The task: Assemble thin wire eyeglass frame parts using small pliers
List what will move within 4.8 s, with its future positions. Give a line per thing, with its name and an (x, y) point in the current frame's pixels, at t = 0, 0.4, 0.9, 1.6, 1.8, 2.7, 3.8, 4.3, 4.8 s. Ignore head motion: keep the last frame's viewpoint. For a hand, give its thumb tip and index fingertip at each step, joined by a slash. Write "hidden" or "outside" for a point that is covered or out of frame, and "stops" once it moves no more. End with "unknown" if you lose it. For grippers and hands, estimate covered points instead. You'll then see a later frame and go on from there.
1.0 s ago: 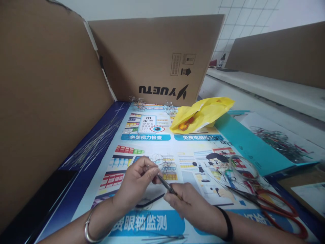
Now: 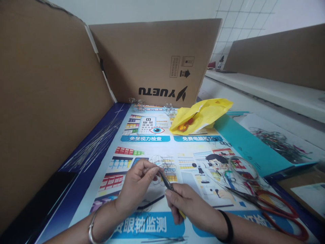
small thin wire piece: (159, 169) (159, 170) (157, 175) (157, 177) (157, 170) (159, 170) (158, 170) (157, 171) (158, 168)
left hand: (157, 168)/(157, 170) (157, 169)/(158, 171) (158, 170)/(160, 180) (159, 171)/(159, 184) (157, 167)/(160, 174) (156, 170)/(159, 170) (155, 172)/(156, 175) (154, 172)/(156, 177) (155, 167)/(155, 171)
right hand: (165, 190)/(171, 206) (164, 191)/(170, 205) (164, 196)/(174, 206) (169, 191)/(174, 193) (167, 191)/(177, 200) (165, 191)/(172, 203) (164, 192)/(173, 202) (165, 192)/(173, 198) (165, 191)/(173, 199)

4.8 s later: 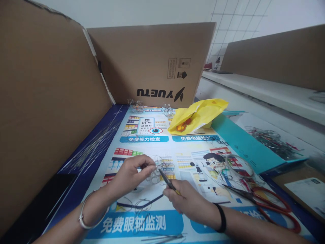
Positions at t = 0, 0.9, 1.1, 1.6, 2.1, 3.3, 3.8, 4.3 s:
left hand: (153, 166)/(153, 170) (154, 166)/(154, 167) (155, 167)/(156, 169) (157, 169)/(157, 172) (157, 169)/(161, 172) (155, 170)/(158, 170) stops

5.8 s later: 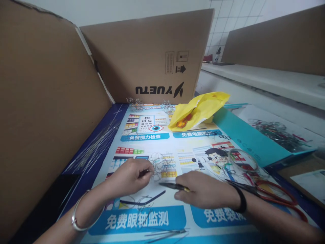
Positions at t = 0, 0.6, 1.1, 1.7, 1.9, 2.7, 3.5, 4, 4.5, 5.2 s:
small yellow-handled pliers: (177, 186) (181, 163) (184, 154) (182, 155) (181, 156) (182, 154) (179, 157) stops
small thin wire piece: (154, 171) (166, 158) (167, 144) (157, 146) (159, 151) (160, 155) hidden hidden hidden hidden
looped thin wire frame assembly: (161, 167) (161, 167) (161, 167) (161, 167) (161, 167) (161, 167) (164, 173) stops
left hand: (147, 173)/(151, 179) (164, 162)/(163, 168) (172, 151)/(171, 146) (156, 145)/(156, 148) (157, 150)/(157, 153) (159, 156)/(155, 159) (165, 160)/(161, 163) stops
right hand: (176, 195)/(185, 194) (179, 168)/(184, 166) (180, 158)/(187, 162) (179, 157)/(183, 159) (178, 158)/(182, 160) (179, 155)/(183, 158) (174, 160)/(184, 167) stops

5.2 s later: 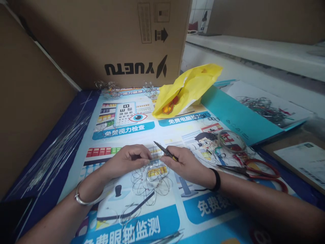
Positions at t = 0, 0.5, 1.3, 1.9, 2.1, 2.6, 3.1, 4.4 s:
looped thin wire frame assembly: (151, 178) (151, 184) (153, 186) (153, 186) (153, 186) (148, 178) (147, 180) (150, 179)
left hand: (149, 162)/(147, 165) (149, 165)/(147, 168) (150, 167)/(150, 169) (151, 167)/(151, 169) (150, 166)/(151, 168) (147, 158)/(149, 162) (146, 156)/(148, 163) (151, 162)/(156, 156)
right hand: (162, 157)/(173, 162) (163, 165)/(167, 164) (163, 163)/(166, 162) (162, 164)/(167, 163) (161, 161)/(169, 163) (166, 157)/(169, 158) (168, 156)/(168, 158) (164, 155)/(161, 153)

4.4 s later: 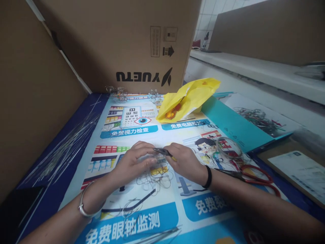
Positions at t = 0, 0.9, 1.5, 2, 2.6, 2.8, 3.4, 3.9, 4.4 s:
small yellow-handled pliers: (166, 152) (166, 159) (171, 154) (173, 156) (177, 151) (178, 150) (181, 153) (180, 153) (178, 154)
left hand: (155, 160)/(160, 155) (157, 159)/(153, 156) (152, 154)/(153, 159) (153, 159)/(155, 160) (150, 155)/(154, 158) (150, 156)/(154, 158) (150, 157)/(154, 158) (151, 158)/(155, 160) (152, 159)/(157, 159)
right hand: (166, 155)/(164, 154) (166, 163)/(166, 162) (170, 158)/(172, 159) (171, 160)/(172, 160) (173, 154)/(175, 159) (174, 153)/(176, 157) (175, 155)/(182, 162) (174, 156)/(179, 163) (173, 157)/(177, 163)

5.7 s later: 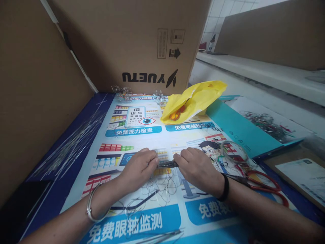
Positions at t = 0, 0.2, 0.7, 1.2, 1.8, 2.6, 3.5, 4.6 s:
left hand: (159, 158)/(154, 168) (158, 158)/(153, 168) (158, 157)/(153, 167) (158, 158)/(152, 168) (159, 158)/(153, 168) (159, 160)/(153, 169) (159, 160)/(153, 169) (156, 165)/(162, 167)

